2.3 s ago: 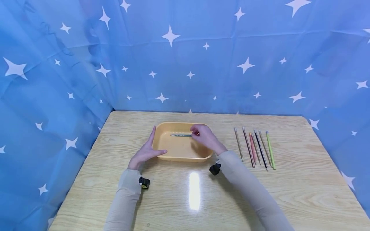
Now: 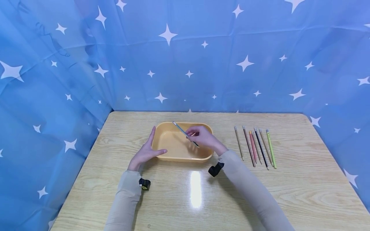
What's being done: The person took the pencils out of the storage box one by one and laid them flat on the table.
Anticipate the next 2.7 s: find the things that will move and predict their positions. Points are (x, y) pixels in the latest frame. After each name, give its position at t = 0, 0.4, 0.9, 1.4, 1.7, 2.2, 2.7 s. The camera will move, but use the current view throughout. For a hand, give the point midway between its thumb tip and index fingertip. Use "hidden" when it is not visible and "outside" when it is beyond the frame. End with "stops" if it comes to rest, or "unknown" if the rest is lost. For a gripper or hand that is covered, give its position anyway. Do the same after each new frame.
blue pencil with eraser: (186, 134) (193, 134) (209, 135) (221, 136) (227, 140) (234, 142) (234, 142)
right hand: (191, 137) (199, 136) (213, 136) (226, 137) (233, 141) (239, 142) (239, 143)

